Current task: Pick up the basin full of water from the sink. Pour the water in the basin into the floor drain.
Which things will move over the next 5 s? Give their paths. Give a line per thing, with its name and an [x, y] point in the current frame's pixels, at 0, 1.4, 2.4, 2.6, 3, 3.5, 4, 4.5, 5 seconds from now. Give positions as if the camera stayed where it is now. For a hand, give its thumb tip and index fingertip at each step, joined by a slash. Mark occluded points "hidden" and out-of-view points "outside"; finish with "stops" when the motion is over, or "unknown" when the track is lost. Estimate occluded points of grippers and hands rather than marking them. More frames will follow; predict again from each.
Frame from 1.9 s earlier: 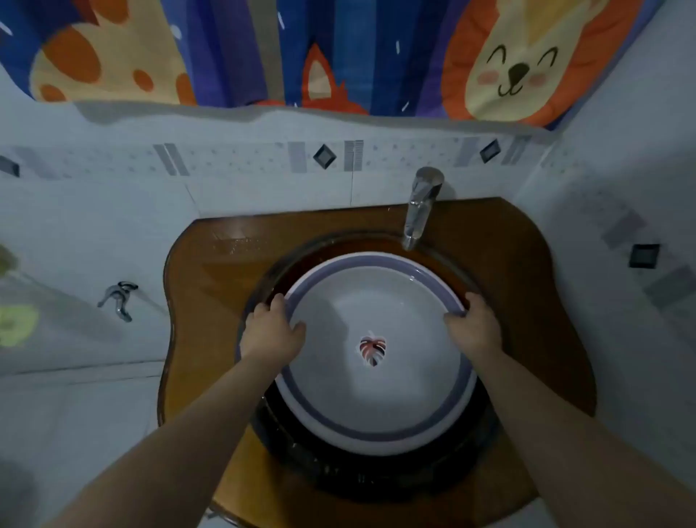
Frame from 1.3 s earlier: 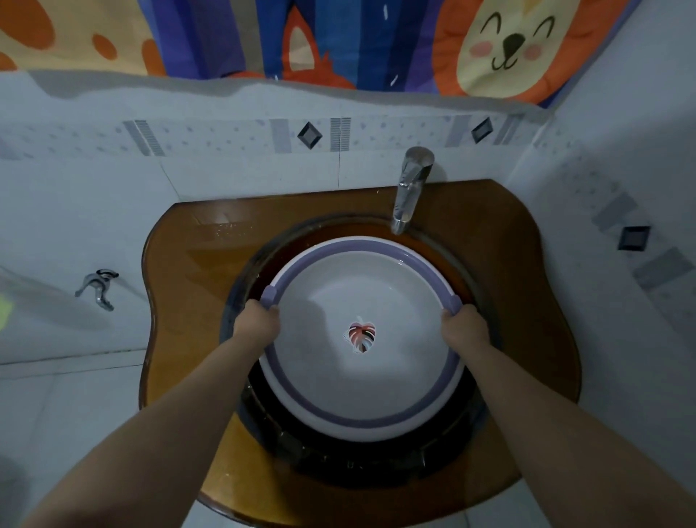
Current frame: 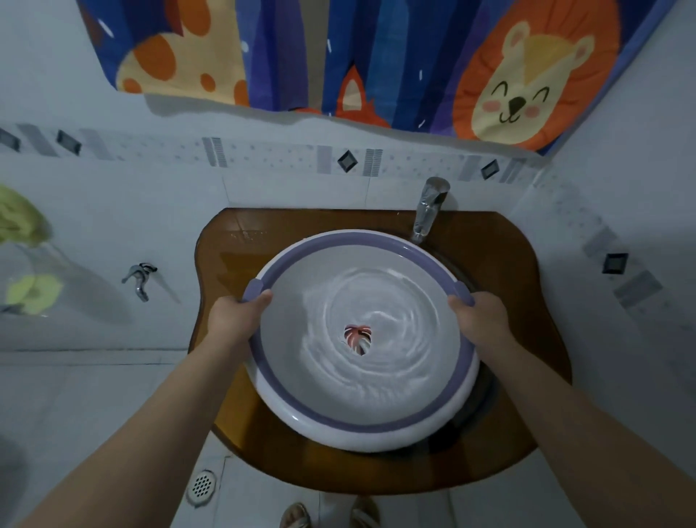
white basin with purple rim: [360, 339] [65, 424] outside outside outside [98, 507] [132, 485] [142, 473] [142, 473]
left hand: [270, 290]/[258, 312] outside outside outside outside outside outside outside [97, 527]/outside
right hand: [451, 297]/[455, 315] [149, 286]/[155, 290] outside [15, 447]/[21, 442] [76, 457]/[80, 454] [116, 440]/[121, 438] [148, 427]/[152, 426] [159, 416]/[163, 416] [163, 415]/[167, 416]

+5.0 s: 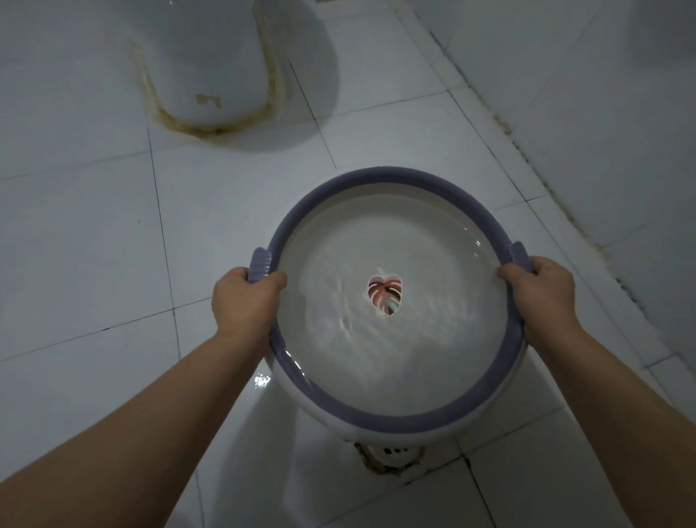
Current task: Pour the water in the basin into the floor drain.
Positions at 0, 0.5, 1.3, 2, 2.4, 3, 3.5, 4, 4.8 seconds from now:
white basin with purple rim: [391, 303] [403, 304] [407, 301] [410, 295] [409, 293] [414, 291] stops
left hand: [279, 276]/[274, 284] [289, 273]/[282, 281] [295, 269]/[288, 275] [300, 265]/[294, 269] [300, 266]/[294, 270] [303, 265]/[297, 269] [301, 264]/[297, 267] [301, 264]/[295, 267] [295, 263]/[290, 266]
right hand: [499, 269]/[509, 279] [516, 270]/[523, 286] [521, 274]/[528, 283] [522, 274]/[536, 285] [524, 273]/[533, 284] [530, 271]/[543, 283] [533, 275]/[543, 285] stops

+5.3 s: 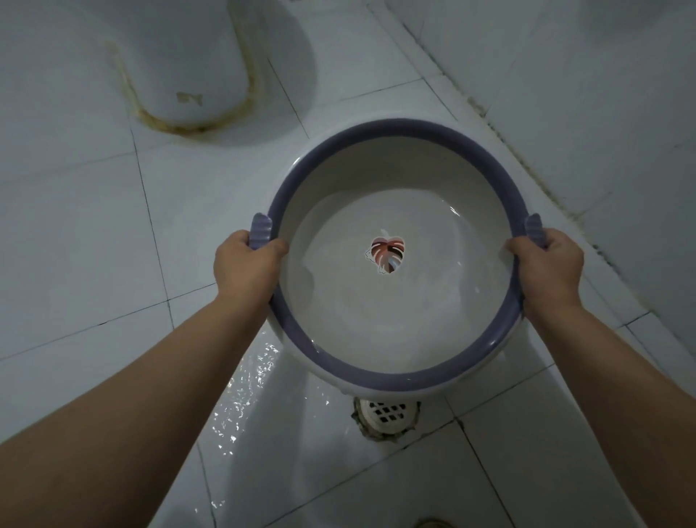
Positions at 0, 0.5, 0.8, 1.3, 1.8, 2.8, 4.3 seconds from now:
left hand: [280, 243]/[275, 245] [281, 244]/[276, 247] [282, 243]/[277, 246] [283, 247]/[278, 250] [281, 251]/[276, 254] [276, 258]/[271, 264] [273, 256]/[270, 259]
right hand: [511, 236]/[518, 247] [516, 237]/[524, 249] [514, 239]/[525, 248] [516, 245]/[532, 255] [516, 249]/[531, 259] [512, 249]/[525, 256] [509, 251]/[522, 256]

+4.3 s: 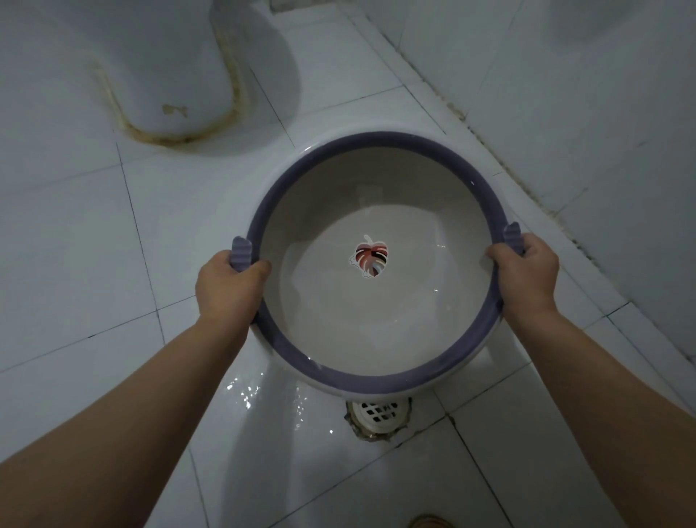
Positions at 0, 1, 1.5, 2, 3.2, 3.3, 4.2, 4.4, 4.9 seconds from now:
left hand: [260, 261]/[256, 264] [260, 268]/[259, 270] [261, 272]/[257, 274] [262, 270]/[260, 273] [258, 278]/[255, 277] [258, 277]/[254, 279] stops

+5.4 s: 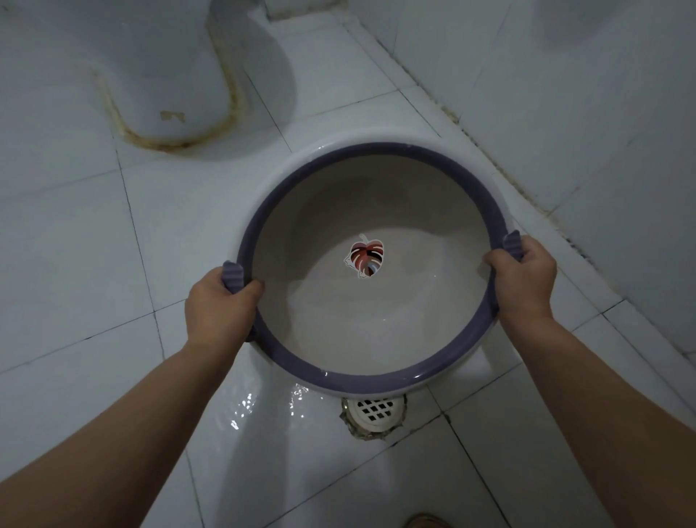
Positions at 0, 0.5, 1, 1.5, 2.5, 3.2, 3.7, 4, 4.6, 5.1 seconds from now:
left hand: [252, 283]/[249, 288] [250, 282]/[247, 284] [250, 282]/[246, 287] [250, 286]/[246, 293] [252, 291]/[247, 300] [255, 287]/[245, 301] [256, 290]/[246, 304] [254, 291]/[242, 309] stops
right hand: [487, 252]/[502, 257] [486, 252]/[502, 255] [490, 252]/[507, 258] [494, 257]/[511, 262] [494, 260]/[511, 266] [498, 264]/[513, 269] [500, 269]/[518, 277] [500, 271]/[514, 276] [509, 276]/[527, 285] [515, 282]/[536, 290]

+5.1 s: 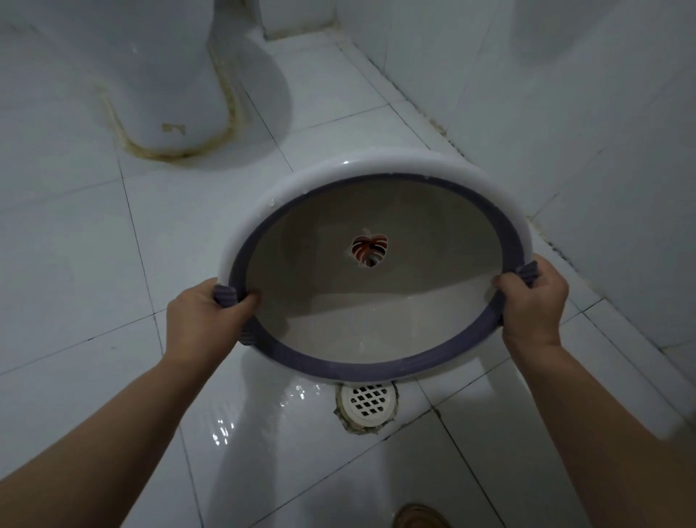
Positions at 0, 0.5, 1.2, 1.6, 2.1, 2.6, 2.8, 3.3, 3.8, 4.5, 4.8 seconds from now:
white basin with purple rim: [374, 267] [378, 270] [379, 277] [381, 280] [384, 285] [385, 290] [385, 288] [386, 287] [386, 284] [359, 238] [333, 263]
left hand: [253, 291]/[237, 305] [261, 305]/[246, 315] [266, 324]/[242, 329] [265, 325]/[239, 332] [262, 333]/[239, 332] [258, 343]/[229, 348] [258, 343]/[229, 347] [257, 345]/[226, 349] [259, 344]/[228, 346] [236, 268]/[206, 292] [206, 237]/[198, 242]
right hand: [494, 278]/[513, 284] [499, 279]/[512, 286] [506, 284]/[508, 283] [510, 285]/[511, 285] [513, 297]/[515, 300] [508, 314]/[512, 320] [508, 312]/[511, 319] [509, 313]/[515, 320] [509, 310]/[515, 317] [493, 252]/[514, 259] [445, 216]/[454, 208]

